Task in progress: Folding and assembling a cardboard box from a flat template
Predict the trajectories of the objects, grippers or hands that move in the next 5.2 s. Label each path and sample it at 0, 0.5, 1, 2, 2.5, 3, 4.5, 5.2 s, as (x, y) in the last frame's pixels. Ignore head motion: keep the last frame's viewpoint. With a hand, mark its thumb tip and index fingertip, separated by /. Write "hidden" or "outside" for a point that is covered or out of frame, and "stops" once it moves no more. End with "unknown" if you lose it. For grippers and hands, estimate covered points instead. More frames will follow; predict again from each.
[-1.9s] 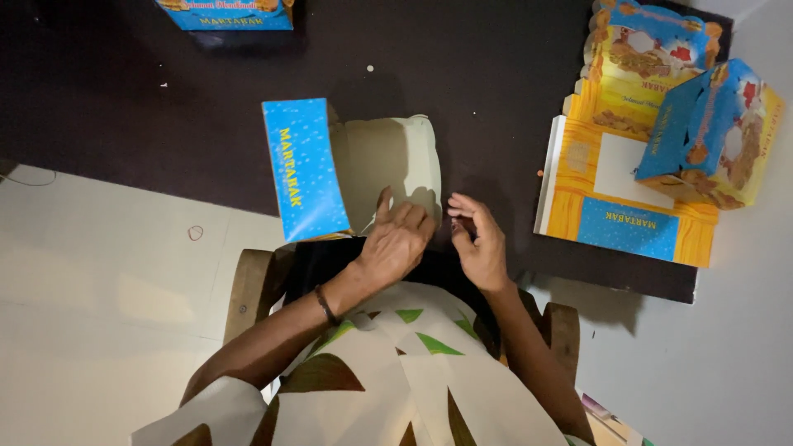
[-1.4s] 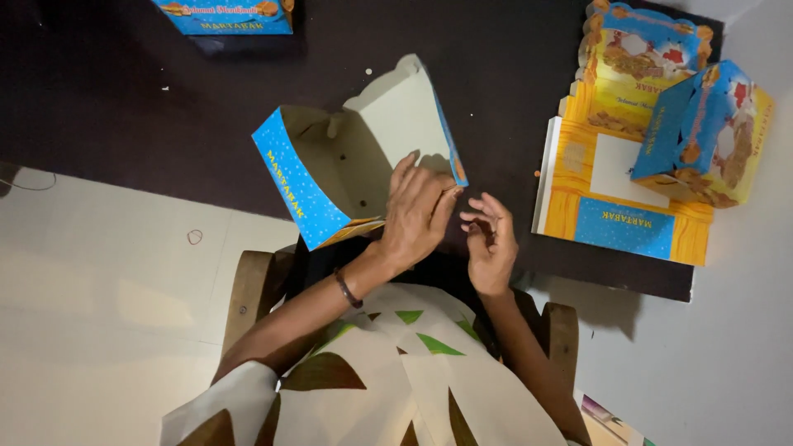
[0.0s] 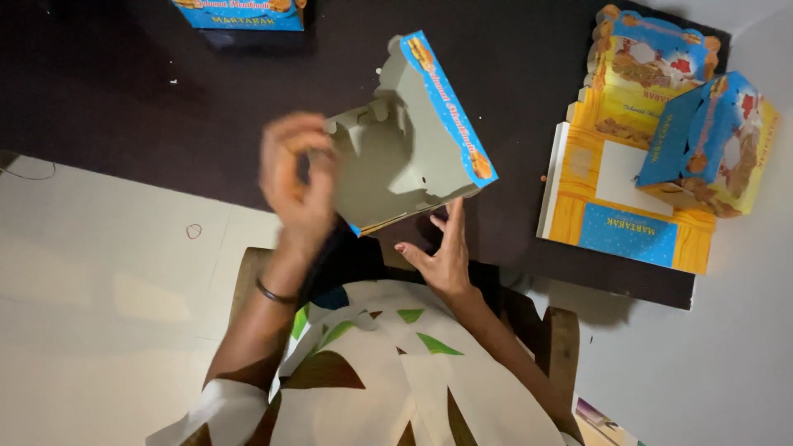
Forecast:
blue and yellow martabak box: (403, 139) (406, 143) (437, 131) (438, 136) (430, 160) (433, 156) (419, 161) (425, 165)
left hand: (325, 149)/(331, 147) (318, 138)/(334, 121) (346, 178)/(355, 154) (368, 70)/(370, 67) (370, 141)/(364, 131) (372, 122)/(366, 110) (348, 166)/(367, 151) (366, 194)/(376, 159)
right hand: (400, 251)/(462, 201) (420, 236)/(462, 200) (470, 189)/(496, 152) (526, 119)/(530, 124) (500, 164)/(503, 165) (499, 163)/(512, 136) (479, 186)/(485, 150) (437, 231)/(473, 184)

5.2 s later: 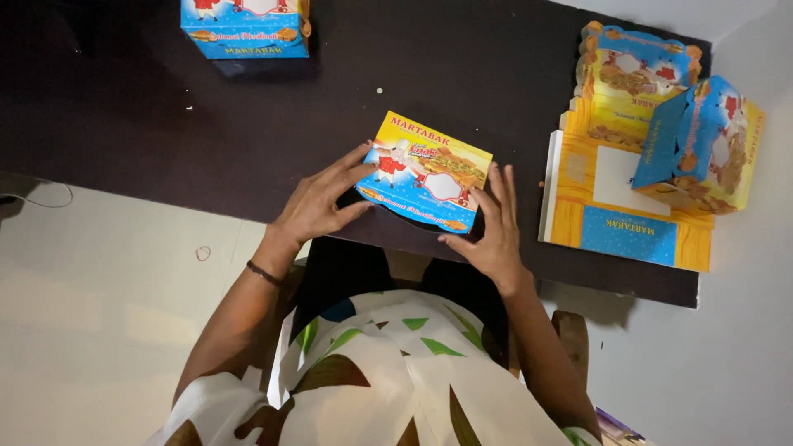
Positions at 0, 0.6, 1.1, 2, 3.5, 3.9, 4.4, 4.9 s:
blue and yellow martabak box: (424, 172) (427, 166) (428, 162) (432, 161) (441, 144) (445, 137) stops
left hand: (369, 203)/(378, 168) (374, 199)/(382, 166) (380, 197)/(382, 163) (382, 200)/(385, 165) (392, 174)/(396, 141) (390, 165)/(384, 129) (387, 162)/(371, 129) (385, 160)/(390, 134)
right hand: (439, 236)/(471, 188) (451, 219)/(474, 178) (451, 216)/(474, 172) (462, 207)/(488, 158) (472, 182)/(496, 140) (476, 179)/(491, 143) (472, 177)/(484, 144) (470, 179)/(480, 146)

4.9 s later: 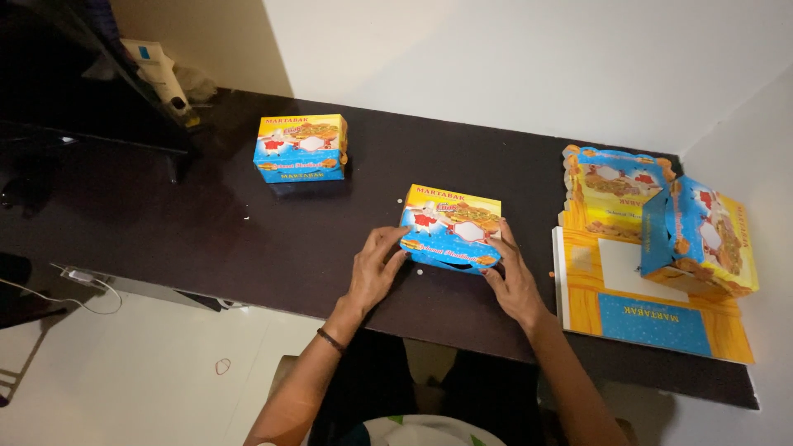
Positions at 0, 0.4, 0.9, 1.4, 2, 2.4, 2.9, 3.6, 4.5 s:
left hand: (404, 252)/(409, 230) (405, 254)/(410, 230) (418, 257)/(416, 236) (433, 263)/(417, 235) (420, 258)/(428, 234) (423, 259)/(429, 235) (426, 259)/(428, 236) (426, 260)/(426, 235) (418, 261)/(424, 239)
right hand: (482, 268)/(487, 239) (485, 266)/(489, 235) (467, 271)/(490, 234) stops

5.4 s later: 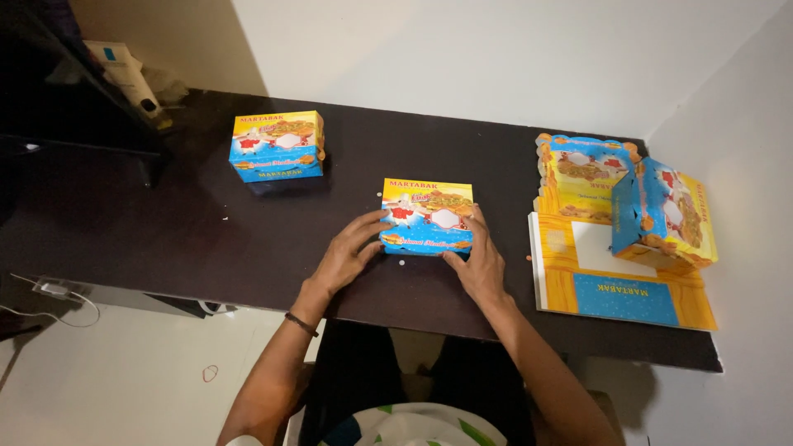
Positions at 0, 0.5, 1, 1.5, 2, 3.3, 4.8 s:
left hand: (383, 244)/(392, 226) (380, 245)/(386, 225) (381, 243)/(377, 234) (384, 236)/(378, 235) (383, 235)/(368, 217) (381, 258)/(382, 219) (377, 202)/(368, 200)
right hand: (445, 255)/(463, 218) (443, 253)/(460, 221) (443, 250)/(451, 225) (443, 252)/(449, 227) (442, 253)/(447, 228) (443, 255)/(452, 221) (458, 215)/(454, 200)

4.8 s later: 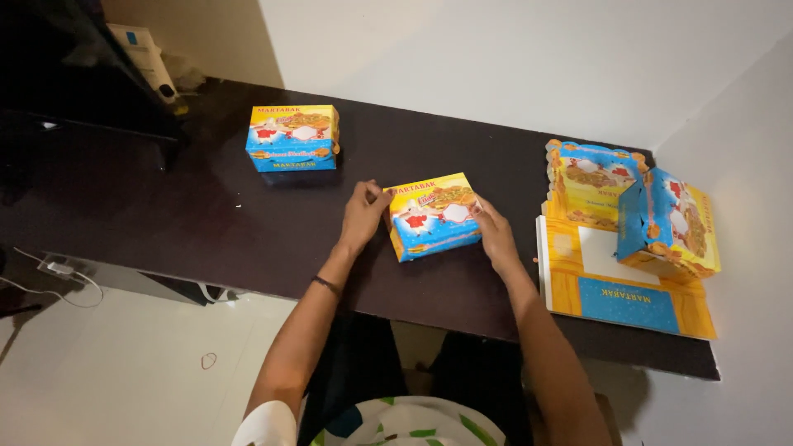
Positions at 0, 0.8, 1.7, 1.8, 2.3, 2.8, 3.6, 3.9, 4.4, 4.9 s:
blue and yellow martabak box: (434, 217) (440, 219) (439, 212) (439, 211) (436, 205) (436, 198) (437, 192) (437, 192) (432, 193) (358, 158)
left hand: (391, 193)/(383, 191) (402, 215)/(411, 207) (452, 258)/(441, 219) (450, 253)/(441, 221) (433, 245)/(434, 217) (409, 224)/(414, 207) (397, 219)/(403, 200) (395, 218)/(403, 200) (391, 217)/(397, 198) (311, 186)/(314, 164)
right hand: (471, 210)/(468, 196) (488, 193)/(493, 185) (450, 245)/(455, 208) (450, 248)/(455, 209) (462, 234)/(464, 207) (473, 221)/(467, 208) (476, 219)/(469, 207) (476, 219)/(469, 206) (469, 221)/(470, 212) (401, 189)/(404, 180)

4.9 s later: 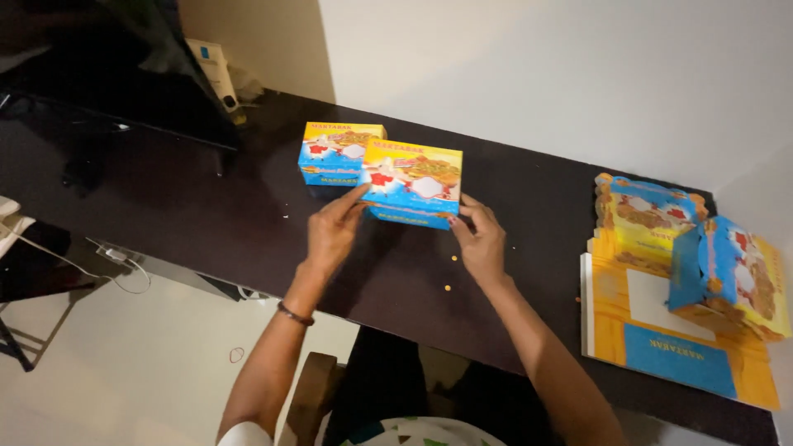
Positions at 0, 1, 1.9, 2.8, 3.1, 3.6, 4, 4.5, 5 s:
blue and yellow martabak box: (411, 183) (326, 195) (328, 195) (327, 194) (328, 194) (331, 191) stops
left hand: (363, 207)/(369, 187) (282, 221)/(286, 198) (289, 195)/(286, 181) (290, 195)/(287, 193) (289, 193)/(287, 193) (301, 192)/(290, 193) (307, 210)/(281, 181) (307, 210)/(288, 191) (309, 214)/(296, 181)
right hand: (451, 217)/(455, 209) (364, 230)/(368, 220) (365, 204)/(367, 186) (352, 210)/(364, 184) (350, 219)/(360, 184) (356, 211)/(358, 184) (360, 221)/(357, 185) (364, 220)/(359, 188) (364, 217)/(352, 190)

